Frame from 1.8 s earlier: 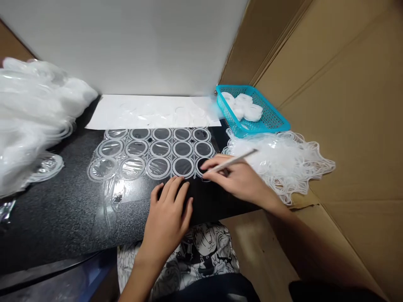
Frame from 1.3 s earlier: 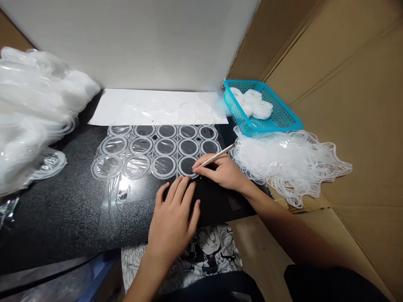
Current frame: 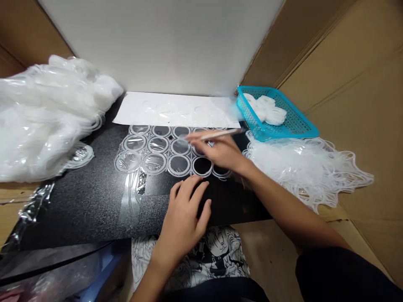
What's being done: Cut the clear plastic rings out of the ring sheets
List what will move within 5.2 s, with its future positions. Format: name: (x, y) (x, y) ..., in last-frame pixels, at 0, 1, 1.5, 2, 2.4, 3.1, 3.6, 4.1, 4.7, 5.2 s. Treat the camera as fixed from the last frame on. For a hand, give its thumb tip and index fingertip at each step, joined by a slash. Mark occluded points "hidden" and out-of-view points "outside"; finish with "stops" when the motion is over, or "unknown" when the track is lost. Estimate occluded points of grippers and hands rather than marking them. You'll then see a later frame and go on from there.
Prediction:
white craft knife: (217, 134) (200, 183) (189, 135) (174, 153) (171, 152) (175, 175) (151, 138) (143, 149) (146, 142) (148, 128)
clear plastic ring sheet: (176, 149) (176, 151) (172, 151) (171, 152) (171, 152) (172, 151) (168, 150) (166, 150) (170, 151) (168, 145)
left hand: (204, 198)/(208, 183) (188, 193)/(186, 179) (182, 195)/(182, 183) (163, 195)/(161, 179) (164, 195)/(161, 180) (165, 194)/(161, 178) (153, 193)/(153, 180) (135, 191)/(135, 177) (138, 190)/(137, 177) (138, 174)/(135, 163)
right hand: (194, 139)/(185, 138) (184, 166)/(175, 166) (169, 137)/(165, 138) (154, 167)/(152, 169) (153, 168)/(154, 170) (157, 162)/(152, 162) (131, 144)/(129, 146) (124, 166)/(124, 170) (129, 136)/(126, 138) (131, 140)/(129, 143)

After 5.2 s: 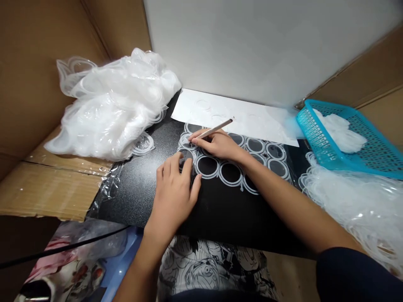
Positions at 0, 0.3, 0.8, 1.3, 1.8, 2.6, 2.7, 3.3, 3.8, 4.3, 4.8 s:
white craft knife: (212, 130) (211, 130) (210, 134) (204, 154) (239, 135) (238, 141) (238, 142) (237, 160) (247, 109) (260, 147) (260, 147)
left hand: (197, 175)/(193, 162) (201, 173)/(196, 157) (201, 172)/(196, 157) (203, 172)/(196, 156) (204, 172)/(201, 158) (219, 175)/(216, 161) (219, 176)/(216, 160) (218, 175)/(216, 160) (218, 175)/(216, 163) (241, 186)/(239, 174) (241, 185)/(239, 172)
right hand: (193, 139)/(189, 141) (193, 141)/(190, 145) (193, 144)/(189, 147) (195, 138)/(188, 140) (217, 138)/(211, 140) (218, 148)/(212, 148) (218, 150)/(212, 151) (217, 155)/(208, 157) (235, 107)/(227, 107) (238, 157)/(232, 157) (240, 156)/(234, 157)

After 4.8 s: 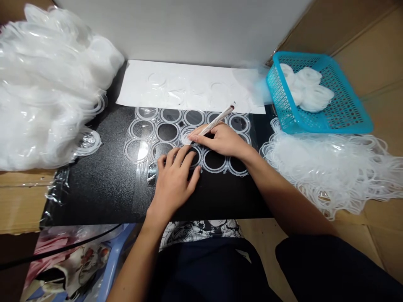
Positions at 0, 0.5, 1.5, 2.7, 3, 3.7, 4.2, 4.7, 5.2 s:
white craft knife: (213, 124) (214, 126) (239, 98) (243, 128) (245, 140) (245, 129) (245, 135) (246, 101) (276, 132)
left hand: (197, 166)/(196, 154) (198, 166)/(196, 154) (198, 166)/(197, 153) (223, 170)/(222, 157) (225, 170)/(223, 155) (225, 172)/(223, 157) (225, 172)/(223, 157) (224, 172)/(223, 156) (242, 174)/(240, 160)
right hand: (192, 138)/(189, 140) (193, 139)/(189, 141) (222, 91)/(213, 91) (221, 142)/(218, 145) (221, 145)/(214, 146) (220, 143)/(216, 143) (221, 145)/(215, 145) (231, 98)/(222, 95) (247, 141)/(240, 142)

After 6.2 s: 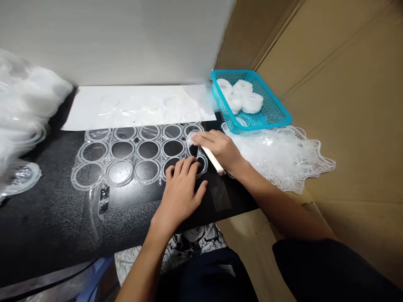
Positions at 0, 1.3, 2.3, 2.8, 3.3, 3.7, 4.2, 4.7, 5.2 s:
white craft knife: (211, 156) (219, 143) (216, 147) (218, 144) (215, 140) (220, 136) (212, 148) (212, 96) (310, 159)
left hand: (203, 179)/(202, 165) (202, 183)/(203, 170) (202, 183)/(202, 169) (202, 183)/(202, 170) (202, 183)/(202, 169) (201, 183)/(202, 169) (200, 183)/(202, 170) (200, 183)/(202, 170) (200, 185)/(203, 174)
right hand: (198, 142)/(190, 141) (201, 155)/(198, 155) (197, 154)/(192, 154) (198, 152)/(194, 151) (204, 129)/(197, 125) (196, 146)/(192, 147) (193, 150)/(189, 150) (194, 95)/(192, 102) (271, 163)/(261, 164)

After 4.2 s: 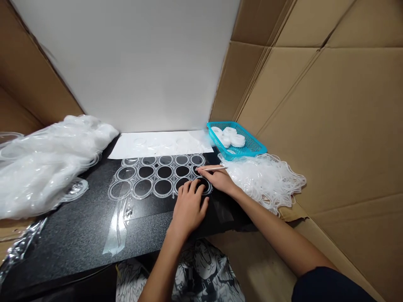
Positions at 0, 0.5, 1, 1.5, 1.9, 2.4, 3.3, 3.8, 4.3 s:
white craft knife: (212, 169) (209, 136) (276, 170) (234, 192) (207, 201) (203, 162) (230, 223) (196, 156) (283, 164)
clear plastic ring sheet: (163, 174) (163, 174) (162, 175) (164, 175) (163, 175) (158, 159) (163, 194) (163, 191) (159, 192)
left hand: (205, 197)/(206, 187) (205, 197)/(206, 187) (205, 198)/(207, 190) (136, 194)/(134, 188) (123, 194)/(119, 200) (115, 167)/(115, 169) (105, 257)/(106, 234) (169, 216)/(167, 202) (170, 217)/(166, 202)
right hand: (199, 170)/(196, 171) (198, 136)/(197, 140) (253, 175)/(249, 178) (218, 184)/(210, 179) (200, 189)/(196, 189) (198, 155)/(194, 157) (211, 210)/(204, 204) (192, 155)/(190, 157) (271, 160)/(268, 158)

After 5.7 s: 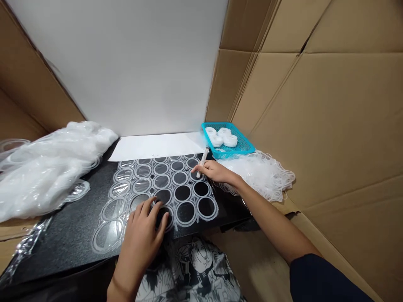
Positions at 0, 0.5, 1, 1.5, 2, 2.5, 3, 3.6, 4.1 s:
white craft knife: (203, 162) (212, 166) (210, 178) (193, 144) (194, 167) (194, 166) (195, 188) (175, 164) (174, 170)
left hand: (166, 212)/(166, 203) (212, 200)/(207, 188) (222, 199)/(208, 188) (217, 199)/(210, 187) (195, 203)/(190, 192) (196, 203)/(191, 191) (196, 202)/(189, 189) (187, 205)/(188, 197) (174, 206)/(171, 196)
right hand: (194, 167)/(192, 174) (202, 175)/(201, 177) (203, 180)/(196, 181) (187, 147)/(183, 150) (184, 177)/(181, 182) (183, 178)/(181, 181) (185, 184)/(179, 185) (166, 170)/(162, 174) (164, 182)/(162, 186)

